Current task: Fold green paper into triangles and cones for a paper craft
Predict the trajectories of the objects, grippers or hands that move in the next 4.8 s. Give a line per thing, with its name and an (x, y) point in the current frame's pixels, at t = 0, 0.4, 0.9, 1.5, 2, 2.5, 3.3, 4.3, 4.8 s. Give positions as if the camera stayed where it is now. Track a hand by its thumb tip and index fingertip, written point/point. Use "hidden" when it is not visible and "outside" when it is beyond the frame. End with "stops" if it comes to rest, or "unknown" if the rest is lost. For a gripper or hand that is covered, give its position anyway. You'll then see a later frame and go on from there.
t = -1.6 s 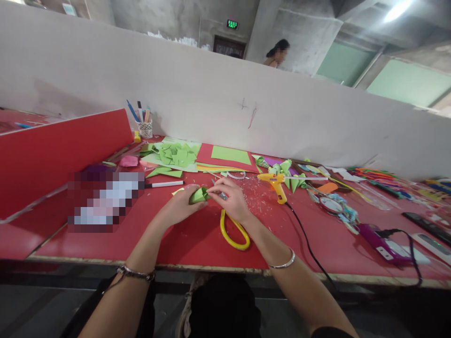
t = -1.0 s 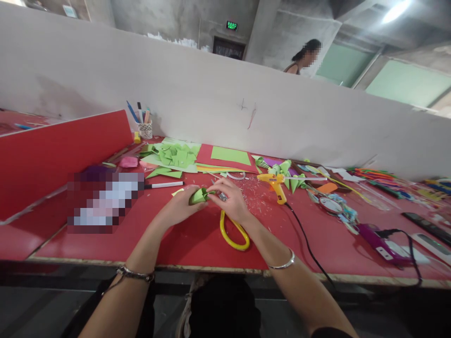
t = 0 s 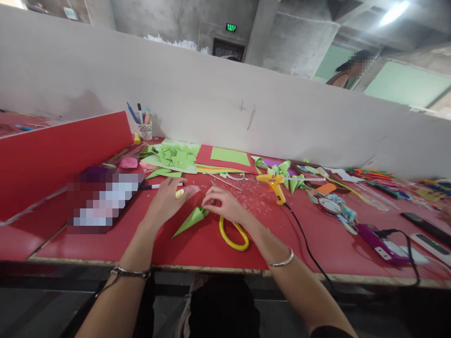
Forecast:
layered green paper cone: (193, 220) (193, 220) (198, 216) (199, 201) (199, 200) (200, 200) (199, 201) (203, 219) (203, 219)
left hand: (190, 190)/(187, 183) (191, 198)/(189, 185) (203, 223)/(200, 215) (207, 204)/(202, 202) (207, 204)/(204, 200) (207, 204)/(203, 200) (207, 204)/(203, 200) (155, 186)/(144, 173) (208, 208)/(203, 193)
right hand: (204, 207)/(203, 208) (205, 207)/(203, 207) (209, 204)/(207, 204) (208, 200)/(205, 198) (208, 199)/(205, 198) (209, 198)/(206, 197) (209, 199)/(206, 200) (213, 204)/(203, 203) (217, 195)/(208, 196)

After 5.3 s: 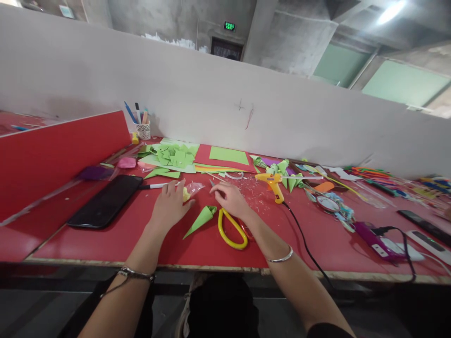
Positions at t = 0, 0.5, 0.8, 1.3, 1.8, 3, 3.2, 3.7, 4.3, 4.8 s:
small clear bag of yellow pieces: (190, 192) (199, 194) (201, 190) (200, 191) (199, 190) (201, 195) (202, 194) (203, 192) stops
left hand: (193, 198)/(186, 182) (191, 194)/(194, 193) (194, 188)/(195, 186) (196, 184)/(191, 196) (200, 188)/(198, 195) (203, 194)/(202, 203) (203, 193)/(202, 201) (200, 189)/(196, 198) stops
right hand: (217, 193)/(210, 194) (216, 190)/(210, 185) (214, 188)/(212, 183) (211, 192)/(209, 191) (210, 191)/(206, 187) (204, 196)/(200, 192) (206, 194)/(202, 192) (219, 181)/(216, 180) (217, 181)/(213, 182) (215, 186)/(212, 181)

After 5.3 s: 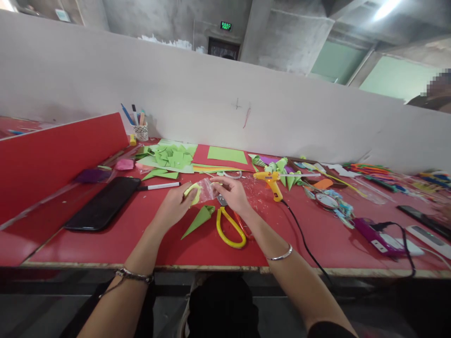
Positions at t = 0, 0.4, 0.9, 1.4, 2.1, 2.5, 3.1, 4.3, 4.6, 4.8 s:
layered green paper cone: (200, 218) (200, 218) (200, 218) (202, 215) (197, 194) (195, 187) (197, 191) stops
small clear bag of yellow pieces: (199, 192) (200, 192) (188, 193) (179, 192) stops
left hand: (197, 190)/(191, 200) (196, 190)/(192, 200) (182, 195)/(177, 187) (211, 220)/(210, 199) (203, 200)/(197, 189) (198, 188)/(198, 192) (204, 194)/(200, 188) stops
right hand: (214, 185)/(211, 183) (215, 183)/(213, 185) (217, 182)/(216, 188) (214, 184)/(212, 181) (222, 177)/(222, 180) (216, 182)/(216, 184) (216, 182)/(213, 179) (218, 180)/(215, 181) (214, 183)/(212, 178) (214, 184)/(212, 180)

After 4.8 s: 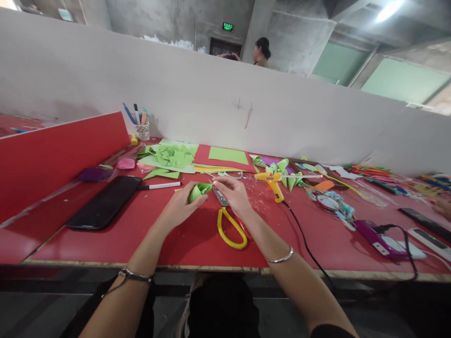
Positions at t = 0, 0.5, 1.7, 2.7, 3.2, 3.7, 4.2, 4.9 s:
left hand: (206, 196)/(202, 190) (206, 195)/(203, 190) (205, 194)/(202, 191) (206, 195)/(203, 189) (206, 193)/(202, 201) (201, 189)/(201, 209) (199, 186)/(199, 212) (207, 204)/(205, 197)
right hand: (215, 184)/(213, 180) (214, 184)/(209, 179) (218, 182)/(209, 172) (214, 184)/(209, 180) (213, 185)/(209, 182) (213, 187)/(210, 185) (212, 189)/(207, 183) (210, 192)/(208, 189)

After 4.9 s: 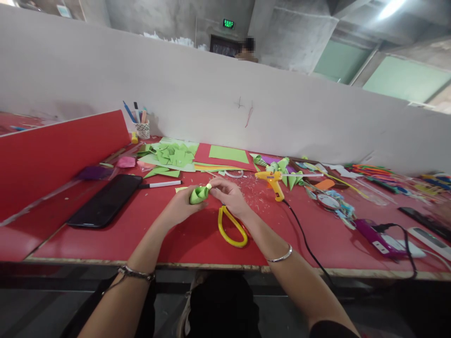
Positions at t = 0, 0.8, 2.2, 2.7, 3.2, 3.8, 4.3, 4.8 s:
layered green paper cone: (199, 194) (190, 188) (340, 228) (296, 172) (297, 174) stops
small clear bag of yellow pieces: (180, 190) (180, 190) (180, 190) (180, 190) (180, 190) (180, 190) (188, 190) (186, 179)
tiny yellow decoration: (209, 186) (185, 178) (356, 219) hidden hidden hidden hidden hidden
left hand: (208, 203)/(206, 196) (203, 191)/(203, 185) (204, 200)/(206, 187) (205, 201)/(206, 196) (207, 205)/(206, 205) (200, 199)/(202, 202) (186, 195)/(180, 180) (179, 188)/(187, 178)
right hand: (211, 191)/(209, 188) (200, 204)/(201, 187) (321, 239)/(315, 239) (286, 184)/(287, 186) (301, 171)/(289, 175) (303, 200)/(300, 204) (268, 235)/(266, 222) (251, 236)/(245, 229)

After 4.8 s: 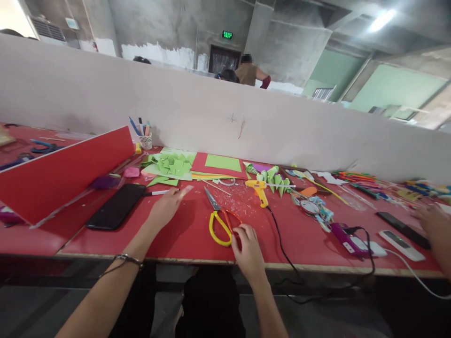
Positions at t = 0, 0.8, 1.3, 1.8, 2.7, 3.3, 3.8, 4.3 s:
small clear bag of yellow pieces: (183, 191) (142, 173) (133, 175) stops
green paper cone: (159, 180) (159, 180) (160, 176) (162, 170) (171, 185) (182, 191) (186, 194) (192, 198)
green paper cone: (171, 182) (171, 182) (171, 182) (171, 182) (164, 182) (201, 178) (205, 180) (198, 185)
left hand: (177, 197)/(185, 188) (150, 176)/(139, 170) unknown
right hand: (236, 237)/(232, 232) (237, 238)/(232, 231) (236, 238)/(232, 231) (234, 234)/(230, 228) (175, 183)/(174, 183) (210, 181)/(198, 173) (213, 183)/(202, 172) (209, 196)/(195, 182)

